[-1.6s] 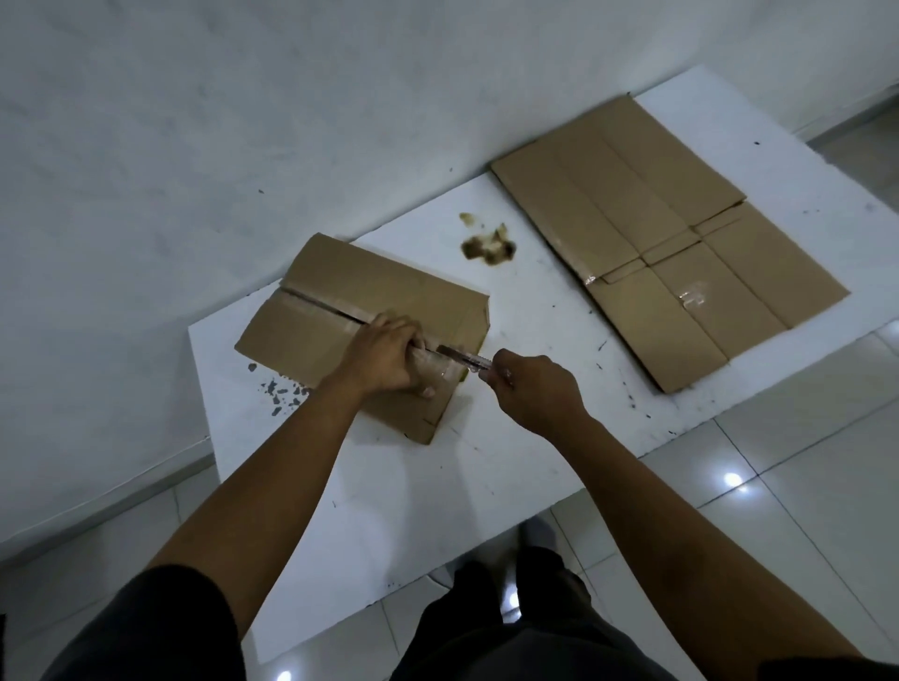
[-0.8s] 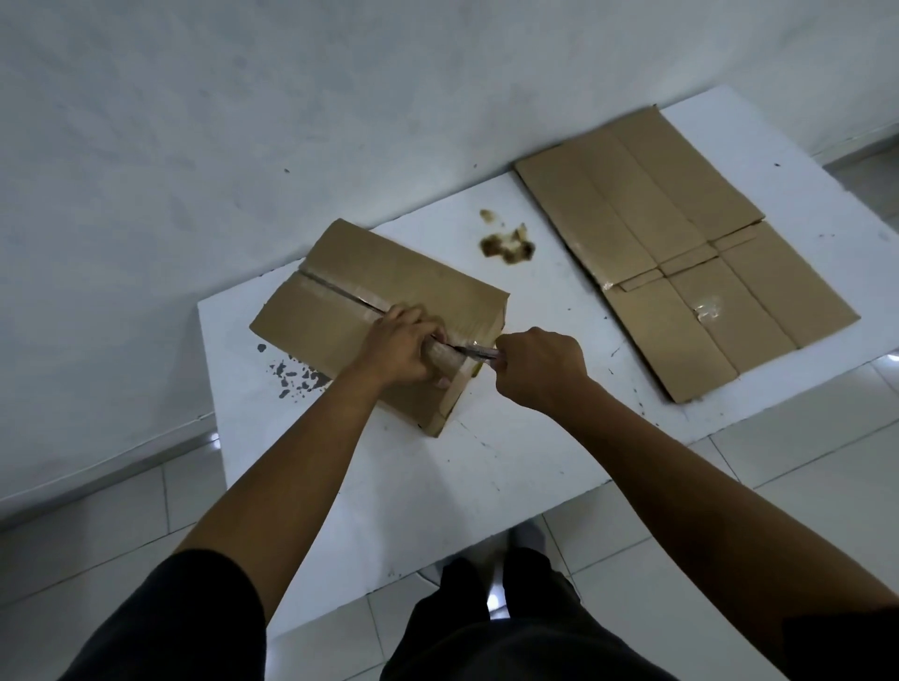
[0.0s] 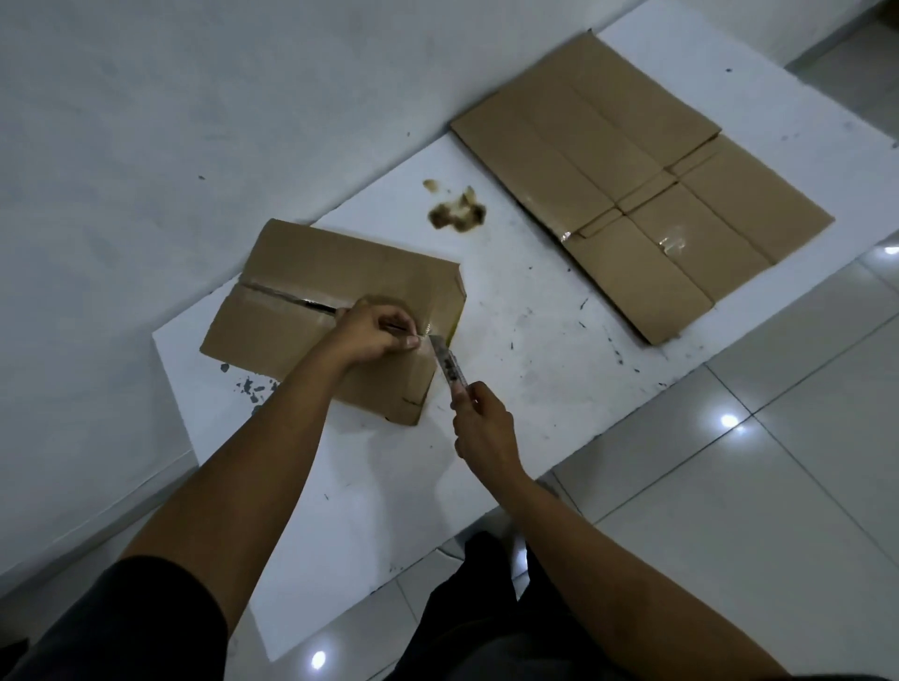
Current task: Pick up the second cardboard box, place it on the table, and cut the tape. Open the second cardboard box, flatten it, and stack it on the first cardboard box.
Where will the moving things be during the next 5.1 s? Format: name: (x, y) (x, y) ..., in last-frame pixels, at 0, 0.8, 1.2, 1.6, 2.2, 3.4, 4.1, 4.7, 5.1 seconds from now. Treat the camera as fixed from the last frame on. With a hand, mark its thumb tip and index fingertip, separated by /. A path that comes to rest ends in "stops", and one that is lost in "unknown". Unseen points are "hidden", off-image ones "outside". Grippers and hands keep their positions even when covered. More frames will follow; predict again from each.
cardboard box with yellow printed interior: (334, 315) (335, 315) (334, 316) (334, 315) (334, 311) (327, 322) (316, 385) stops
pink utility knife: (454, 375) (432, 393) (424, 419) (440, 376) (435, 367) (478, 367) (460, 405) (330, 529) (330, 529)
left hand: (422, 346)/(416, 338) (413, 336)/(415, 333) (411, 338)/(413, 336) (422, 336)/(411, 331) (436, 299)/(425, 249) (434, 323)/(428, 267) (401, 391)/(407, 367) (326, 418)/(272, 394) (349, 416)/(266, 395)
right hand: (455, 382)/(454, 408) (442, 392)/(445, 423) (435, 415)/(438, 443) (464, 366)/(454, 390) (456, 365)/(451, 390) (506, 373)/(502, 391) (489, 361)/(497, 359) (330, 420)/(379, 344) (332, 420)/(374, 354)

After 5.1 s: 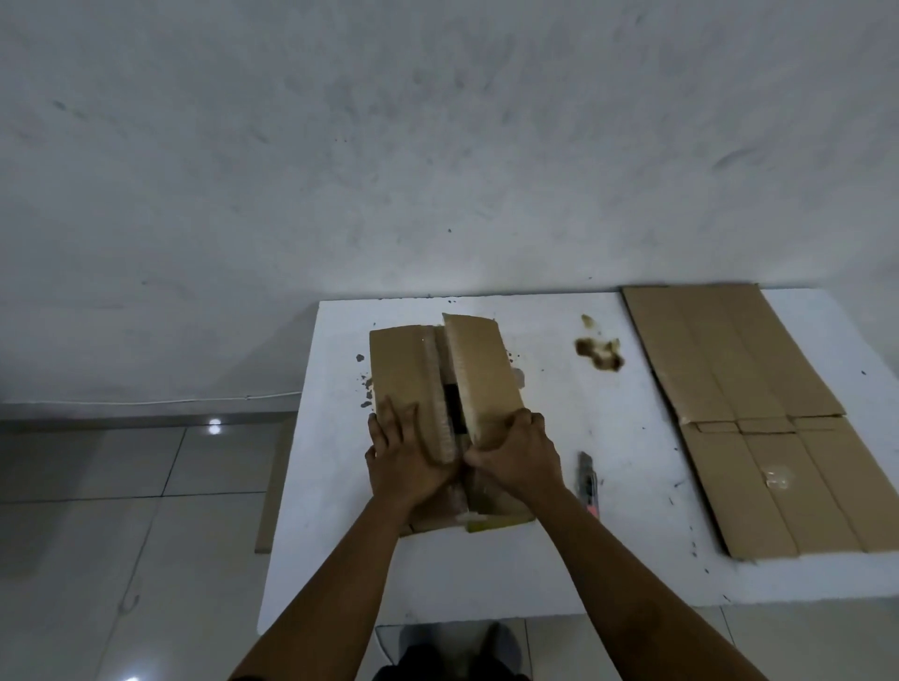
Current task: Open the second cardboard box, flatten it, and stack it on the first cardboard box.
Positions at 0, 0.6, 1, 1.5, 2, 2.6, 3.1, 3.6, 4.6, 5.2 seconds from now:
cardboard box with yellow printed interior: (452, 421) (451, 424) (468, 421) (478, 421) (476, 422) (455, 423) (459, 427) (459, 453) (452, 428) (448, 423)
left hand: (467, 457)/(407, 401) (451, 501)/(418, 406) (471, 480)/(419, 405) (471, 477)/(416, 400) (424, 451)/(404, 390) (400, 465)/(387, 432) (387, 420)/(371, 405) (410, 476)/(372, 406) (419, 336)/(394, 285) (410, 362)/(390, 326)
right hand: (462, 452)/(510, 421) (453, 498)/(507, 429) (547, 435)/(535, 427) (519, 461)/(538, 428) (493, 460)/(515, 436) (490, 464)/(505, 449) (526, 435)/(523, 458) (508, 544)/(526, 434) (502, 494)/(536, 426) (539, 441)/(561, 425)

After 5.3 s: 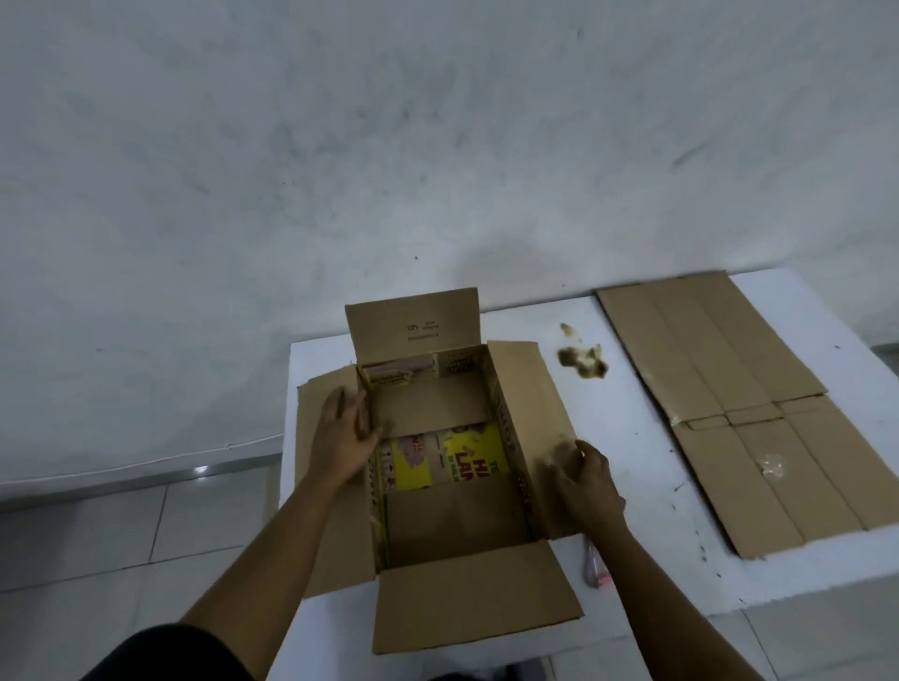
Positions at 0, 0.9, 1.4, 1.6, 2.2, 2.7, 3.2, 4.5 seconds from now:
cardboard box with yellow printed interior: (441, 463) (479, 440) (438, 465) (420, 469) (411, 468) (410, 483) (411, 464) (412, 456)
left hand: (386, 426)/(363, 387) (476, 360)/(439, 344) (448, 359)/(380, 343) (408, 366)/(363, 333) (367, 409)/(329, 404) (447, 364)/(416, 372) (411, 369)/(406, 376) (424, 411)/(378, 368)
right hand: (544, 459)/(573, 445) (564, 380)/(563, 388) (507, 417)/(495, 421) (482, 473)/(484, 476) (502, 438)/(506, 428) (504, 408)/(453, 399) (466, 431)/(451, 414) (500, 503)/(478, 489)

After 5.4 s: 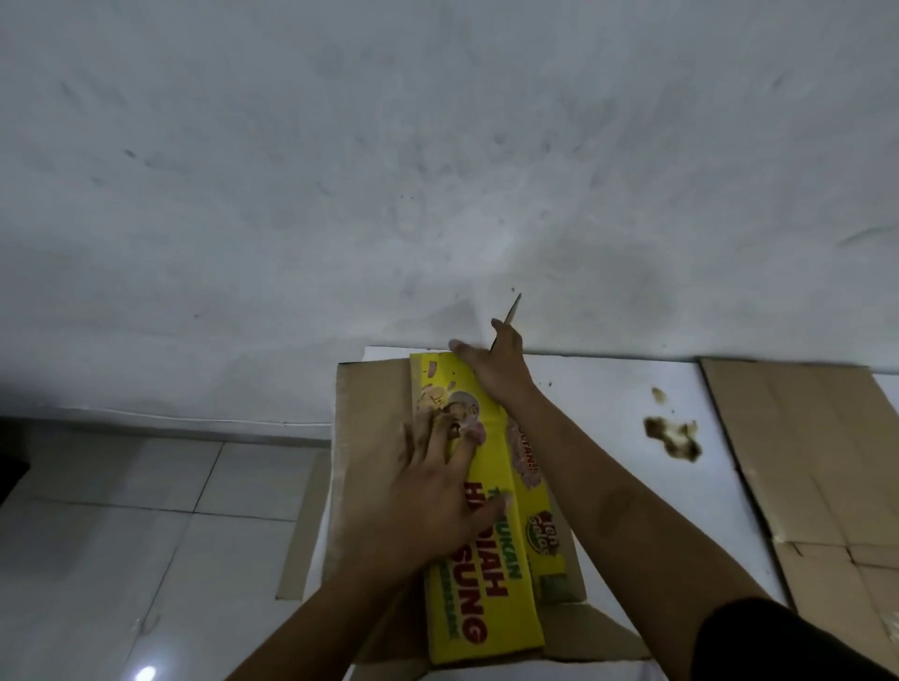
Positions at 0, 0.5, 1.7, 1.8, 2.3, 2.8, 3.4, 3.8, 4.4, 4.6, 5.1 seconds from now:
cardboard box with yellow printed interior: (457, 513) (458, 515) (453, 456) (449, 462) (454, 508) (454, 510) (454, 511) (460, 513) (550, 526) (617, 535) (770, 564)
left hand: (510, 489)/(478, 422) (423, 413)/(410, 378) (462, 409)/(450, 371) (460, 412)/(450, 375) (452, 509)/(435, 445) (438, 593)/(403, 523) (390, 475)/(361, 467) (385, 460)/(373, 462) (473, 479)/(451, 472) (544, 491)/(518, 483) (693, 495)/(667, 486)
right hand: (455, 337)/(495, 318) (483, 354)/(499, 349) (482, 480)/(486, 456) (468, 495)/(474, 461) (487, 547)/(497, 488) (486, 527)/(537, 483) (531, 482)/(554, 490) (538, 467)/(549, 480) (667, 499)/(666, 506) (758, 517)/(758, 524) outside

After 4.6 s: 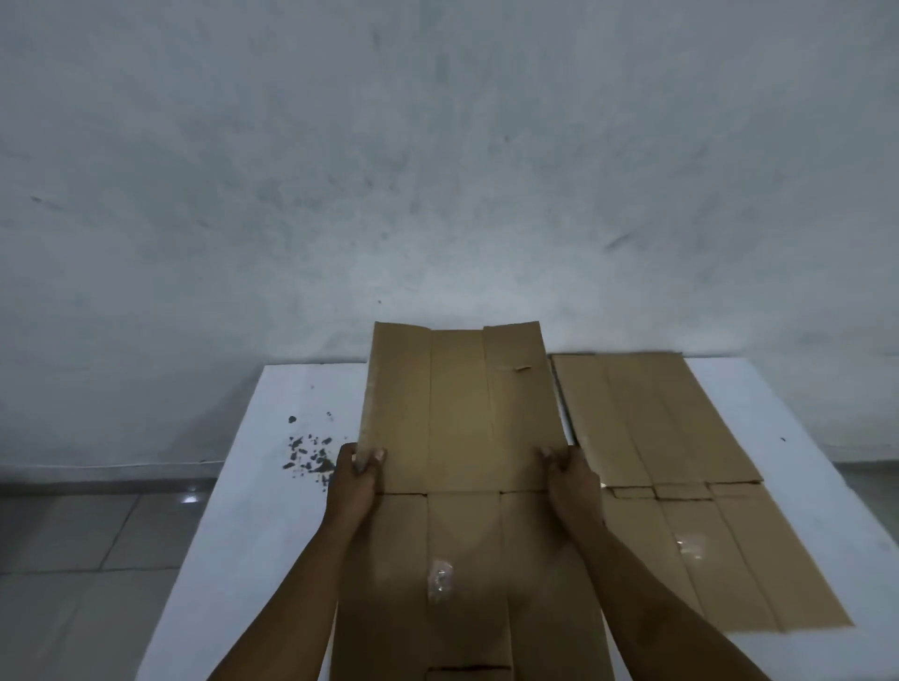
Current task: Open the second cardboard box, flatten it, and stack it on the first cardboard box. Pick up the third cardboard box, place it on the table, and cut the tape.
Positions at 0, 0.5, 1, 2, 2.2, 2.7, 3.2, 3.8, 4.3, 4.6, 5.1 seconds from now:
cardboard box with yellow printed interior: (464, 493) (585, 502) (655, 502) (661, 494) (660, 495) (656, 498) (665, 489) (642, 451) stops
left hand: (382, 447)/(367, 447) (505, 442)/(493, 441) (578, 453)/(570, 452) (620, 454)/(602, 425) (623, 450)/(595, 426) (611, 455)/(586, 428) (633, 447)/(610, 427) (476, 497)/(458, 487) (217, 608)/(217, 596) (141, 598)/(149, 593) (72, 565)/(87, 568)
right hand: (546, 449)/(555, 460) (688, 469)/(695, 484) (747, 457)/(755, 469) (700, 447)/(713, 428) (695, 444)/(702, 427) (690, 449)/(702, 426) (694, 437)/(703, 420) (554, 465)/(559, 470) (314, 567)/(326, 559) (233, 557)/(243, 555) (116, 569)/(126, 569)

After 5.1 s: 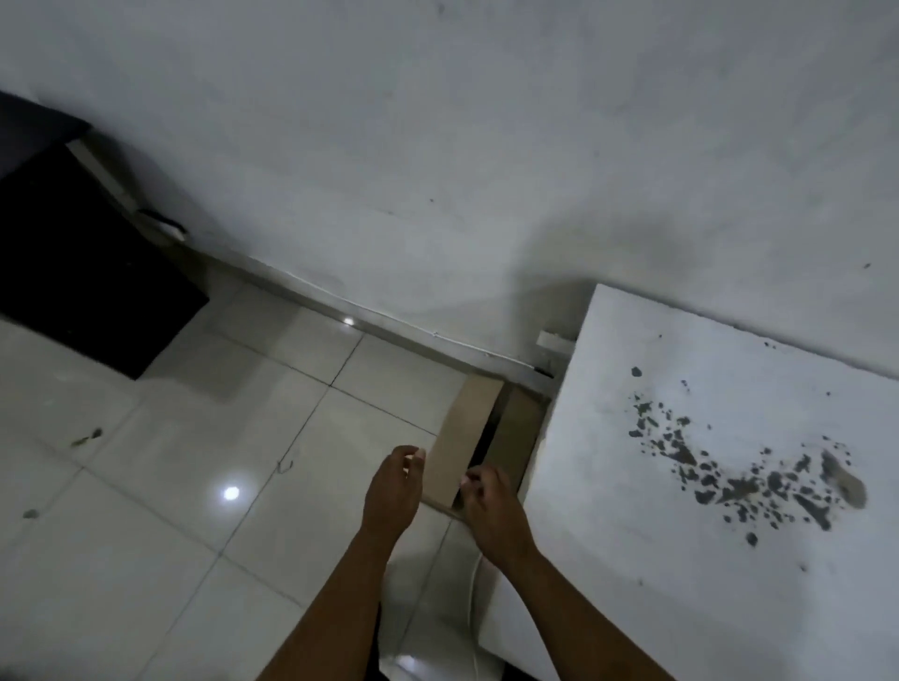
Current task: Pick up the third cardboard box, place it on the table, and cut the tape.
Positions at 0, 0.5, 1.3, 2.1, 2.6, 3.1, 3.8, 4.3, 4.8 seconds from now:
plain taped cardboard box: (485, 442) (485, 442) (474, 443) (402, 393) (481, 395) (661, 447) (757, 473) (836, 500) (805, 514)
left hand: (420, 452)/(422, 454) (435, 452)/(424, 441) (444, 453)/(429, 443) (359, 419)/(346, 416) (422, 399)/(407, 388) (618, 456)/(573, 435) (762, 489)/(661, 400) (874, 510)/(812, 472) (832, 596)/(781, 517)
right hand: (464, 479)/(464, 478) (487, 479)/(487, 481) (480, 482)/(519, 487) (414, 439)/(477, 437) (489, 456)/(567, 469) (688, 513)/(749, 521) (752, 502)/(772, 456) outside/(816, 514) outside/(892, 578)

